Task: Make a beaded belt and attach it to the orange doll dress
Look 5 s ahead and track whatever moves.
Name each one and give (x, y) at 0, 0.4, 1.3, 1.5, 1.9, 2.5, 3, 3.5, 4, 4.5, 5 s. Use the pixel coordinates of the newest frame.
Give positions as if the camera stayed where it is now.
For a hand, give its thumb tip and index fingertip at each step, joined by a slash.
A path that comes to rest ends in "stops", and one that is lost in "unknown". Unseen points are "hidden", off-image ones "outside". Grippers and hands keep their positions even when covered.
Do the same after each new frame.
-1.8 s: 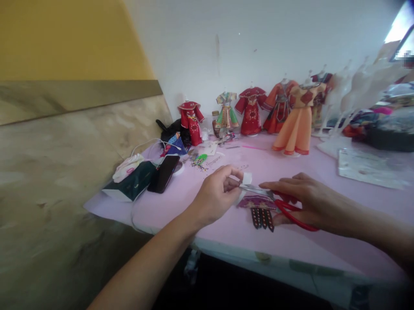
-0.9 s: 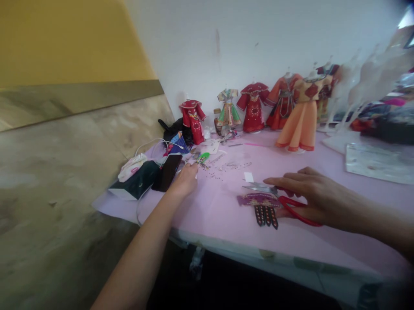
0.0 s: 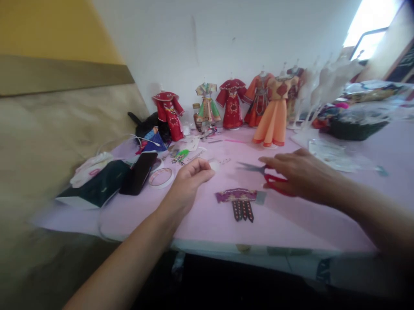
red-handled scissors: (270, 177) (287, 165) (282, 168) stops
small white piece of tape: (214, 166) (223, 174) (217, 183) (219, 187) (223, 188) (222, 186) (223, 190) stops
left hand: (217, 175)/(211, 174) (223, 180)/(219, 180) (214, 186)/(213, 186) (217, 190)/(216, 190) (219, 190)/(220, 190) (217, 197)/(217, 196) (219, 193)/(218, 187) stops
right hand: (268, 178)/(261, 163) (287, 165)/(287, 162) (221, 186)/(220, 185) (225, 187)/(222, 186) (224, 188)/(230, 189) (223, 183)/(231, 185) (224, 188)/(230, 189) (223, 191)/(230, 191) (220, 191)/(229, 192) stops

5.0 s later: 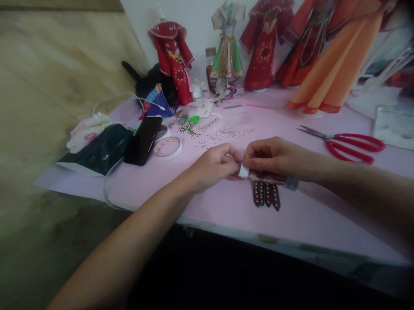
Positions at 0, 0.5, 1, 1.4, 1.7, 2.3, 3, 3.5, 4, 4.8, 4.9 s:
purple beaded belt with dark tabs: (265, 183) (265, 183) (265, 183) (260, 182) (259, 182) (259, 183) (258, 183) (258, 180) (255, 177) stops
small white piece of tape: (244, 171) (242, 171) (243, 173) (239, 163) (240, 164) (241, 161) (243, 162) (244, 163) (242, 155) stops
left hand: (238, 169)/(241, 163) (238, 169)/(241, 163) (241, 170)/(241, 162) (233, 167)/(235, 157) (234, 167)/(236, 157) (237, 166)/(238, 158) (244, 166)/(243, 169) (242, 161)/(241, 169) (240, 163)/(241, 165) (236, 158)/(236, 160) (237, 158)/(237, 160)
right hand: (239, 166)/(250, 170) (238, 167)/(248, 169) (239, 166)/(248, 170) (239, 156)/(246, 164) (245, 147)/(241, 151) (242, 171)/(244, 167) (238, 158)/(250, 166) (238, 154)/(253, 164) (241, 154)/(249, 159) (247, 147)/(254, 145) (245, 152)/(252, 154)

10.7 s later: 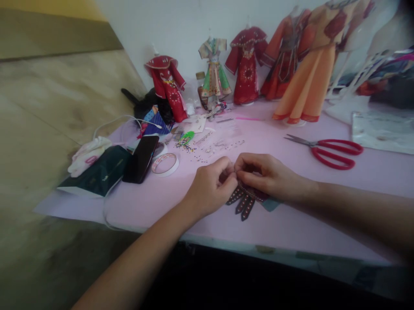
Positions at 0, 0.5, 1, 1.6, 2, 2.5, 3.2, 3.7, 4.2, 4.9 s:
purple beaded belt with dark tabs: (247, 196) (247, 197) (247, 196) (247, 197) (248, 196) (249, 194) (248, 194) (249, 195) (247, 193) (239, 179)
left hand: (234, 179)/(231, 182) (231, 179)/(230, 181) (232, 178)/(230, 181) (231, 179)/(231, 183) (231, 178)/(231, 180) (232, 174)/(231, 177) (231, 178)/(232, 181) (232, 178)/(232, 181) (233, 174)/(232, 176) (229, 165)/(227, 168)
right hand: (240, 179)/(241, 180) (239, 179)/(241, 181) (239, 179)/(241, 181) (237, 180)/(240, 181) (238, 179)/(243, 179) (236, 173)/(240, 176) (237, 178)/(241, 177) (238, 178)/(242, 176) (236, 174)/(241, 174) (237, 163)/(244, 167)

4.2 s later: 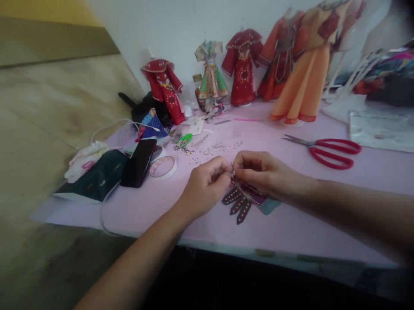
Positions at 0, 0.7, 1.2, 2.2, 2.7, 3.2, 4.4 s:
purple beaded belt with dark tabs: (246, 196) (237, 182) (237, 181) (224, 171) (223, 170) (224, 168) (236, 170)
small white piece of tape: hidden hidden (234, 163) (301, 76) hidden hidden hidden
left hand: (231, 176)/(230, 179) (227, 167)/(225, 171) (227, 168)/(225, 173) (216, 157)/(209, 156) (215, 155)/(211, 163) (218, 157)/(212, 161) (212, 164)/(211, 164)
right hand: (234, 177)/(239, 177) (235, 165)/(242, 169) (236, 169)/(240, 169) (307, 72)/(304, 69) unknown

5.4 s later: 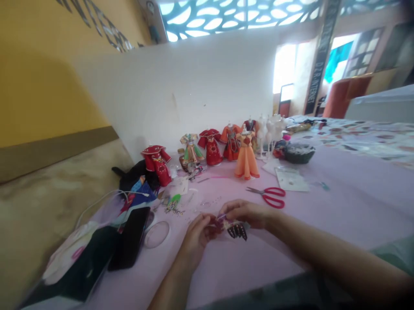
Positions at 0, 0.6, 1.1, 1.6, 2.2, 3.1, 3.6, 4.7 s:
purple beaded belt with dark tabs: (230, 226) (228, 226) (227, 226) (231, 226) (231, 226) (223, 225) (229, 196) (244, 143)
right hand: (227, 219)/(221, 216) (225, 224)/(220, 225) (226, 217)/(223, 219) (228, 217)/(226, 217) (228, 216)/(225, 218) (236, 225)/(230, 225) (241, 191)/(246, 196) (256, 138)/(256, 143)

